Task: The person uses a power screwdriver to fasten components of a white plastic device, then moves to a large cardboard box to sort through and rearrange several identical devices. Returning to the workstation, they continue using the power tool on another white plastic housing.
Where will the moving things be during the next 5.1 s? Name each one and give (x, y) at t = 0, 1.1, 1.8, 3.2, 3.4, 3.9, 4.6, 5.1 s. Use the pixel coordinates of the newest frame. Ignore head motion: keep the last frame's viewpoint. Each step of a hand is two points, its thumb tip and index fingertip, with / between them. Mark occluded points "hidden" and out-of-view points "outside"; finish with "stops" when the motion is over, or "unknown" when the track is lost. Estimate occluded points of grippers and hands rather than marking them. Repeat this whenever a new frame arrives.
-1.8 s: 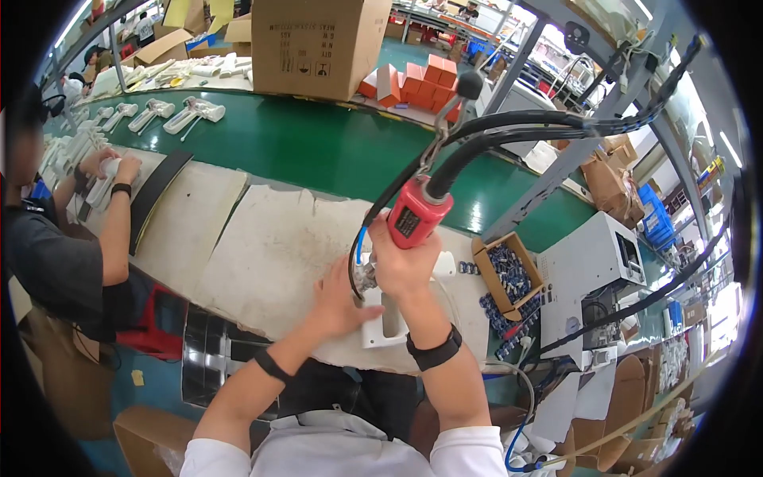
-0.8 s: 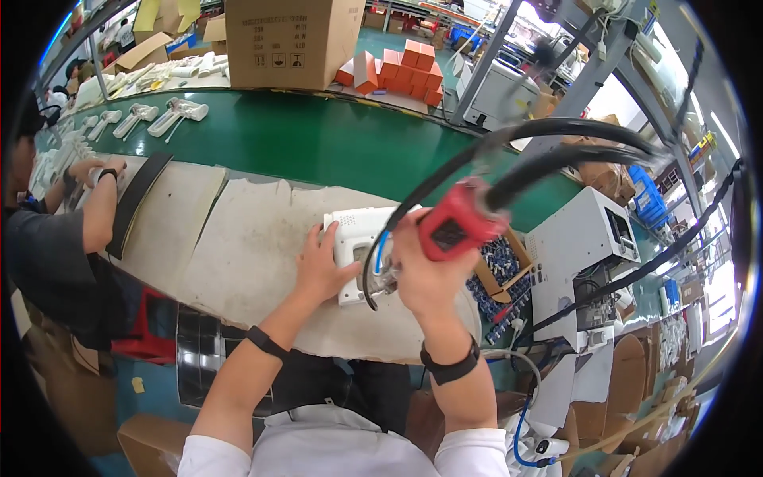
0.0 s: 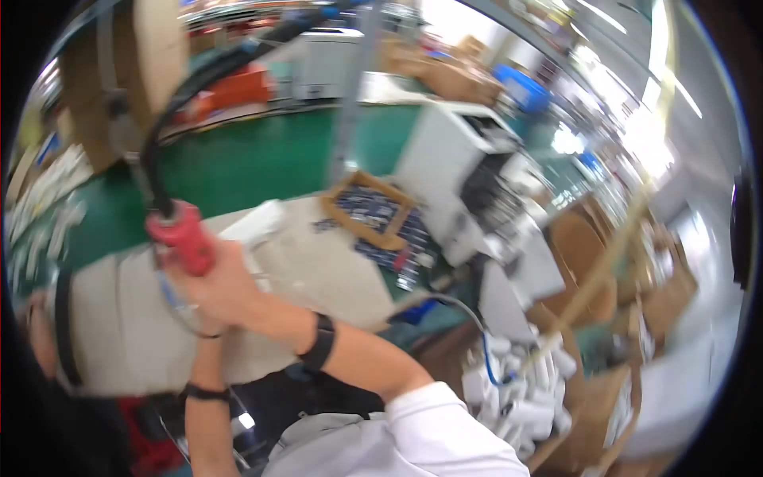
red power screwdriver: (182, 238) (281, 257) stops
white plastic spray gun: (248, 233) (291, 387) (362, 393) (509, 439) (531, 456) (549, 474) (561, 474) (559, 468)
left hand: (219, 280)/(202, 258) (252, 403)/(214, 353) (309, 395)/(312, 350) (494, 441)/(512, 409) (527, 455)/(541, 426) (547, 473)/(557, 447) (564, 466)/(573, 446) (560, 463)/(565, 442)
right hand: (166, 260)/(170, 232) (303, 454)/(311, 425) (338, 435)/(355, 409) unknown

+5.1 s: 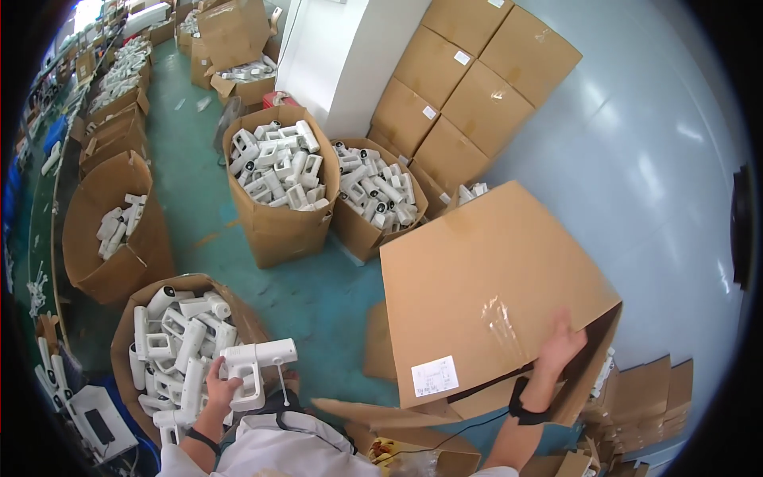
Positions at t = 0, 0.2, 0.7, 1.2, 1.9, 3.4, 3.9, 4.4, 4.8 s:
white plastic spray gun: (254, 364) (247, 351) (221, 379) (207, 403) (207, 399) (317, 335) (438, 304) (414, 311) (410, 327)
empty cardboard box with white label: (495, 304) (509, 256) (437, 136) (395, 200) stops
white plastic spray gun: hidden hidden hidden hidden (229, 385) (376, 376) (441, 335) (429, 337) (445, 369)
left hand: (240, 382)/(223, 357) (233, 374)/(213, 352) (229, 408)/(203, 400) (229, 428)/(203, 438) (228, 414)/(224, 419) (316, 369)/(307, 355) (430, 317)/(424, 321) (412, 316)/(403, 322) (411, 335)/(400, 338)
right hand: (562, 309)/(567, 300) (578, 204)/(582, 199) (429, 102)/(430, 102) (276, 363)/(271, 356) (255, 396)/(247, 386) (383, 405)/(379, 379) (429, 346)/(431, 344) (419, 348)/(416, 352) (436, 380)/(436, 380)

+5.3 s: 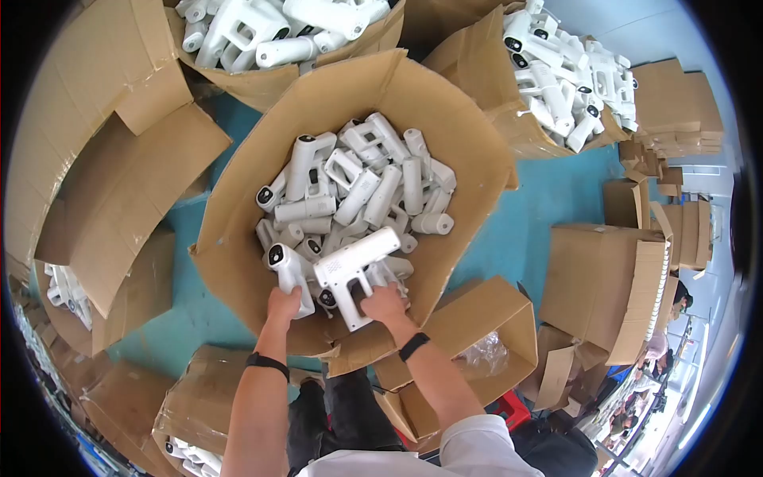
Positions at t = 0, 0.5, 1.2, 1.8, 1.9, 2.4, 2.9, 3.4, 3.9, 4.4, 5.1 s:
white plastic spray gun: (290, 272) (306, 296) hidden hidden hidden hidden hidden hidden hidden hidden hidden
white plastic spray gun: (355, 265) (358, 289) hidden hidden hidden hidden hidden hidden hidden hidden hidden
white plastic spray gun: hidden hidden hidden hidden hidden hidden (251, 439) (247, 453) (188, 447) (194, 447) (208, 455)
large open cardboard box of devices: (355, 209) (355, 209) (323, 251) (353, 205) (344, 205) (339, 200) stops
left hand: (297, 288)/(285, 293) (286, 311)/(278, 298) (222, 454)/(221, 448) outside outside outside outside outside outside/(218, 473) outside/(222, 476) outside
right hand: (368, 301)/(372, 292) (373, 305)/(380, 299) (271, 402)/(269, 378) (388, 339)/(387, 328) (383, 333)/(386, 327) (254, 439)/(245, 422) (241, 429)/(238, 425) (240, 447)/(240, 442) (206, 456)/(202, 449) (213, 458)/(215, 449) outside/(218, 465)

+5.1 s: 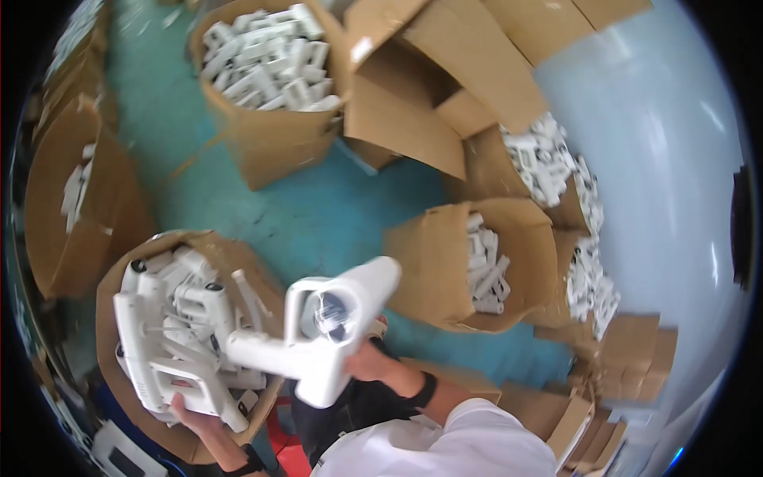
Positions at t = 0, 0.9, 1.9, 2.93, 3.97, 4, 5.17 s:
white plastic spray gun: (155, 364) (466, 261) hidden hidden hidden hidden hidden
white plastic spray gun: (340, 316) (467, 281) hidden hidden hidden hidden hidden
white plastic spray gun: hidden hidden (163, 376) (129, 320) (145, 397) (158, 387) (473, 238)
white plastic spray gun: hidden hidden (216, 315) (171, 288) (387, 342) (407, 332) (486, 271)
left hand: (177, 394)/(178, 373) (473, 267)/(456, 264) (187, 398)/(182, 386) (153, 355)/(159, 350) (183, 379)/(177, 365) (196, 369)/(190, 354) (473, 263)/(471, 250)
right hand: (328, 362)/(318, 339) (485, 289)/(481, 291) (212, 297)/(212, 285) (178, 274)/(176, 274) (412, 358)/(403, 328) (431, 349)/(426, 322) (483, 314)/(489, 312)

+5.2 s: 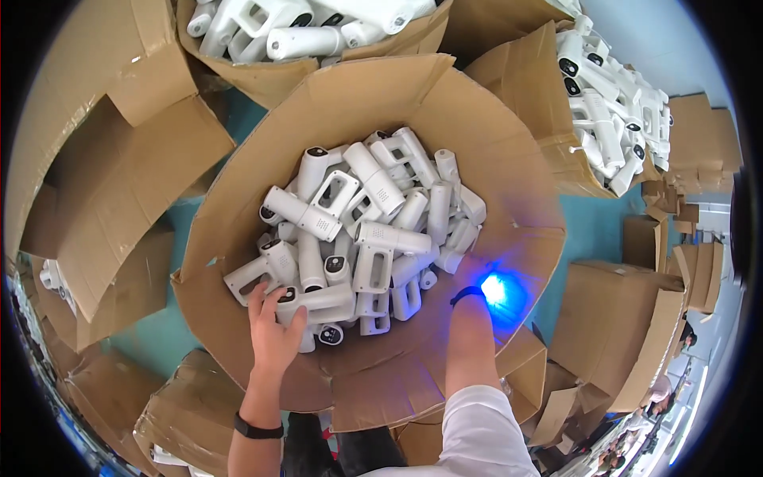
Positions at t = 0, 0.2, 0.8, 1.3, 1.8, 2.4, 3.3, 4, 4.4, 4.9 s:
white plastic spray gun: (440, 282) (457, 255) (374, 376) (342, 340) (468, 222) hidden hidden hidden hidden hidden
left hand: (300, 311)/(283, 290) (305, 326)/(286, 299) (340, 399)/(300, 363) (312, 362)/(270, 311) (244, 405)/(223, 380) outside outside outside outside outside
right hand: (461, 267)/(473, 253) (469, 257)/(481, 243) (472, 309)/(429, 328) (430, 294)/(408, 297) (485, 248)/(464, 247) (178, 429)/(180, 425) (223, 451)/(208, 445) (195, 424)/(194, 431) (190, 429)/(194, 431) (200, 428)/(200, 433)

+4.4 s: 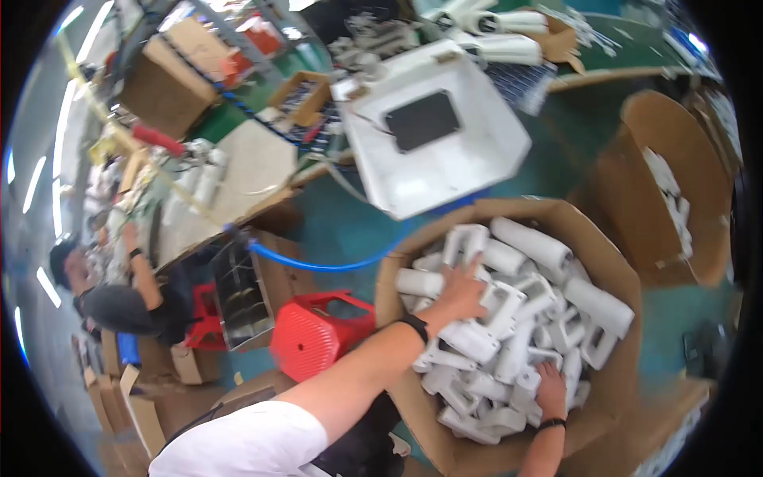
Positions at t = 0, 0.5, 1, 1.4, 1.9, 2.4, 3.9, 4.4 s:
white plastic spray gun: (479, 328) (467, 334) (453, 357) (447, 360) outside outside hidden hidden
white plastic spray gun: (522, 358) (519, 350) (517, 348) (531, 368) outside outside hidden hidden
left hand: (481, 313)/(481, 293) (468, 317)/(471, 299) (452, 337)/(464, 317) (440, 341)/(457, 321) outside outside (561, 339)/(587, 321) (556, 344)/(577, 327)
right hand: (542, 379)/(539, 368) (523, 396)/(529, 370) (526, 395)/(528, 364) (523, 424)/(537, 391) outside outside (561, 390)/(578, 385) (554, 396)/(567, 386)

